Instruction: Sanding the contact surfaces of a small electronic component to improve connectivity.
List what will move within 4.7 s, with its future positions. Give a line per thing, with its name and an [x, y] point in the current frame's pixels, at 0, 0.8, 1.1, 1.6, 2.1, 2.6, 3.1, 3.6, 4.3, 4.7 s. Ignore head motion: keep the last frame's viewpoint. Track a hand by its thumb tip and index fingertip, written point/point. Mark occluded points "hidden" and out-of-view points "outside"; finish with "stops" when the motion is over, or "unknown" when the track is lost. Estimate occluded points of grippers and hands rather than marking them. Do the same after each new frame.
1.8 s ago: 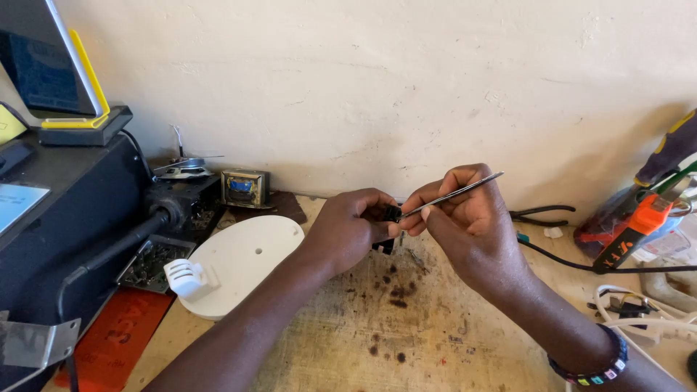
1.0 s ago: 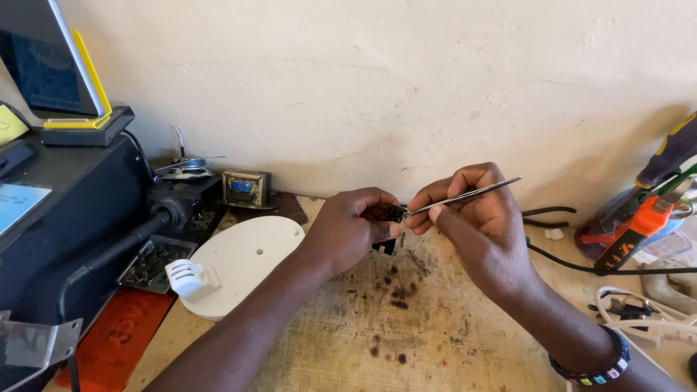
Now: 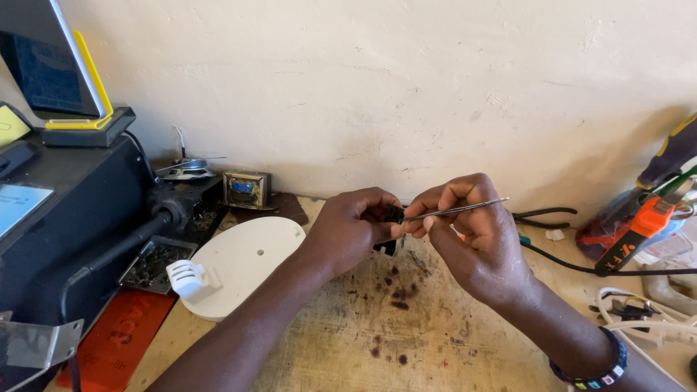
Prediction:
metal tweezers: [455, 210] [455, 211] [455, 210] [455, 211] [456, 211] [455, 214] [452, 221] [448, 226] [450, 217] [451, 216]
right hand: [435, 219]/[446, 212] [434, 218]/[444, 212] [436, 219]/[447, 211] [434, 220]/[446, 211] [433, 219]/[443, 210] [430, 222]/[441, 215] [427, 225]/[431, 218] [423, 229]/[427, 224] [425, 224]/[429, 218] [426, 225]/[430, 217]

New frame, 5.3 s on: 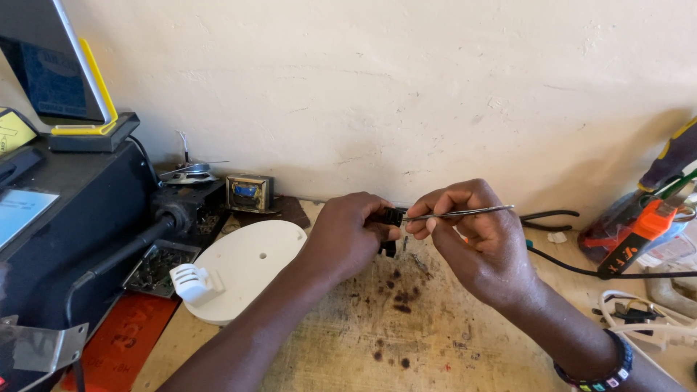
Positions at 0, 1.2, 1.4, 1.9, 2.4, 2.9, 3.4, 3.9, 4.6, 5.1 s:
small black plastic switch component: [389, 225] [395, 208] stops
metal tweezers: [457, 213] [500, 186] [500, 186] [499, 187] [498, 187] [499, 194] [474, 229] [476, 222] [471, 224] [471, 230]
left hand: [398, 229]/[395, 226] [377, 217]/[398, 197] [379, 219]/[400, 195] [381, 217]/[401, 194] [377, 218]/[401, 193] [380, 215]/[398, 197] stops
right hand: [434, 221]/[439, 215] [464, 188]/[484, 183] [463, 187]/[483, 182] [461, 189]/[482, 183] [461, 191]/[481, 183] [455, 198]/[478, 192] [425, 220]/[442, 219] [433, 222]/[445, 210] [432, 217]/[436, 213] [430, 219]/[433, 217]

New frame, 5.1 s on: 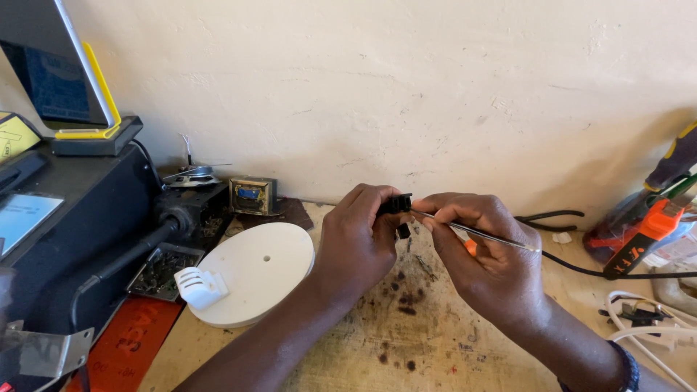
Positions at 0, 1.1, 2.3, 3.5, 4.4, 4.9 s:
small black plastic switch component: [397, 209] [400, 209] [400, 216] [405, 217] [415, 226] [411, 221]
metal tweezers: [475, 231] [476, 231] [468, 232] [479, 196] [461, 189] [460, 189]
left hand: [387, 213]/[399, 195] [389, 213]/[408, 197] [394, 218]/[404, 207] [398, 218]/[415, 206] [415, 228]/[424, 209] [413, 224]/[422, 202]
right hand: [433, 219]/[437, 218] [433, 219]/[436, 215] [429, 225]/[436, 218] [440, 208]/[449, 197] [437, 213]/[431, 203] [430, 225]/[429, 207]

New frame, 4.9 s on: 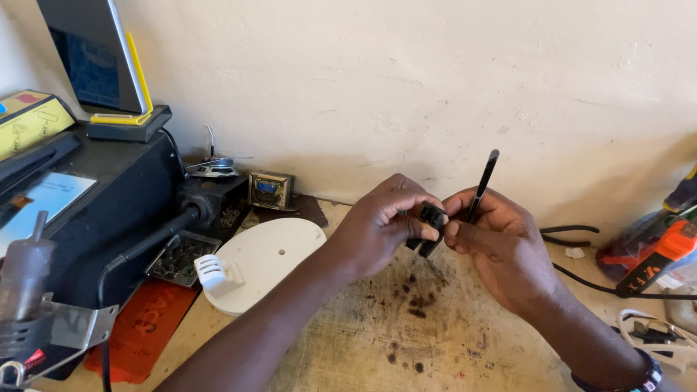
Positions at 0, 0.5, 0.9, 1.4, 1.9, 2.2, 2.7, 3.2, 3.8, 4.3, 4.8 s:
small black plastic switch component: [429, 224] [423, 229] [433, 229] [431, 216] [433, 211] [433, 211] [434, 213] [433, 222] [433, 215] [432, 209] [430, 207]
metal tweezers: [479, 196] [493, 194] [517, 183] [525, 189] [517, 193] [519, 191] [521, 192] [508, 195] [500, 198] stops
left hand: [431, 227]/[441, 206] [428, 222]/[431, 211] [416, 221]/[448, 215] [409, 201]/[439, 196] [416, 202]/[442, 195] [414, 202]/[443, 193] [422, 206]/[444, 195] [414, 213]/[445, 201] [417, 216]/[443, 185] [437, 217]/[432, 202] [436, 217]/[437, 208]
right hand: [447, 230]/[447, 212] [471, 199]/[450, 205] [515, 169]/[488, 195] [475, 204]/[478, 199] [471, 208]/[471, 202] [469, 207]/[468, 201] [468, 209]/[470, 203] [461, 210]/[462, 208] [460, 208]/[459, 211] [464, 204]/[465, 206] [462, 204]/[465, 208]

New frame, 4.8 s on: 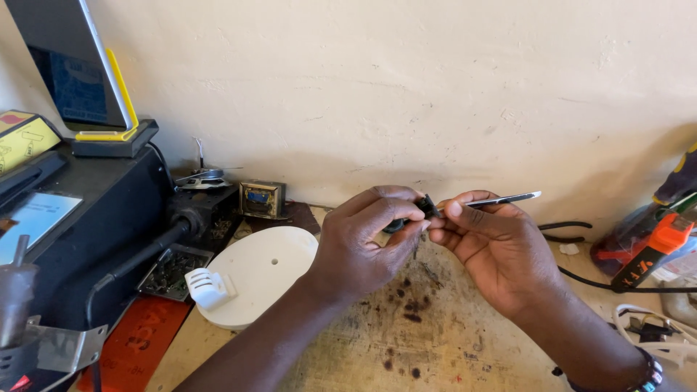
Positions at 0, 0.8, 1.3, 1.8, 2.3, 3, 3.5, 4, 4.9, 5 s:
small black plastic switch component: [415, 212] [413, 209] [420, 207] [422, 206] [415, 209] [414, 212] [426, 214] [435, 217] [421, 211] [420, 211]
left hand: [422, 222]/[421, 213] [418, 216]/[420, 206] [417, 218]/[419, 206] [409, 213]/[415, 203] [403, 214]/[409, 195] [403, 213]/[410, 194] [415, 212]/[424, 191] [418, 221]/[437, 198] [410, 213]/[418, 190] [410, 213]/[417, 189]
right hand: [449, 207]/[453, 211] [453, 205]/[448, 210] [453, 205]/[450, 209] [443, 213]/[445, 211] [440, 215]/[439, 212] [439, 216]/[436, 213] [443, 214]/[446, 220] [451, 216]/[452, 211] [442, 213]/[442, 214] [442, 213]/[440, 215]

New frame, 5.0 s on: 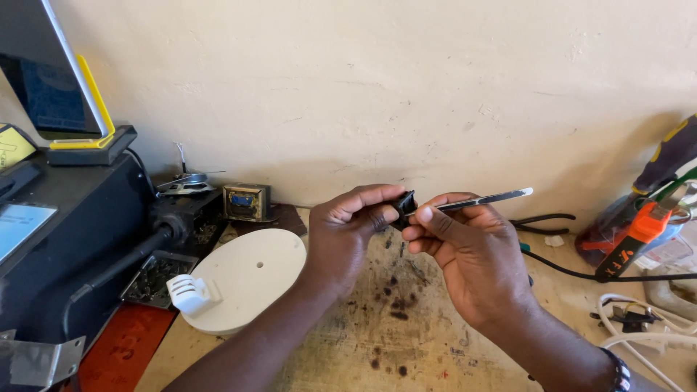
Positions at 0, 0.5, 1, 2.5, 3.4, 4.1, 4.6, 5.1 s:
small black plastic switch component: [403, 209] [403, 213] [398, 216] [390, 223] [381, 227] [384, 232] stops
metal tweezers: [468, 203] [471, 206] [466, 210] [457, 222] [440, 238] stops
left hand: [393, 212]/[399, 187] [394, 213]/[399, 189] [393, 208]/[401, 187] [389, 219]/[399, 197] [380, 214]/[388, 202] [386, 219]/[393, 208] stops
right hand: [425, 211]/[423, 212] [421, 212]/[419, 215] [417, 215]/[412, 218] [402, 230]/[393, 224] [399, 234]/[401, 225] [397, 235]/[402, 230] stops

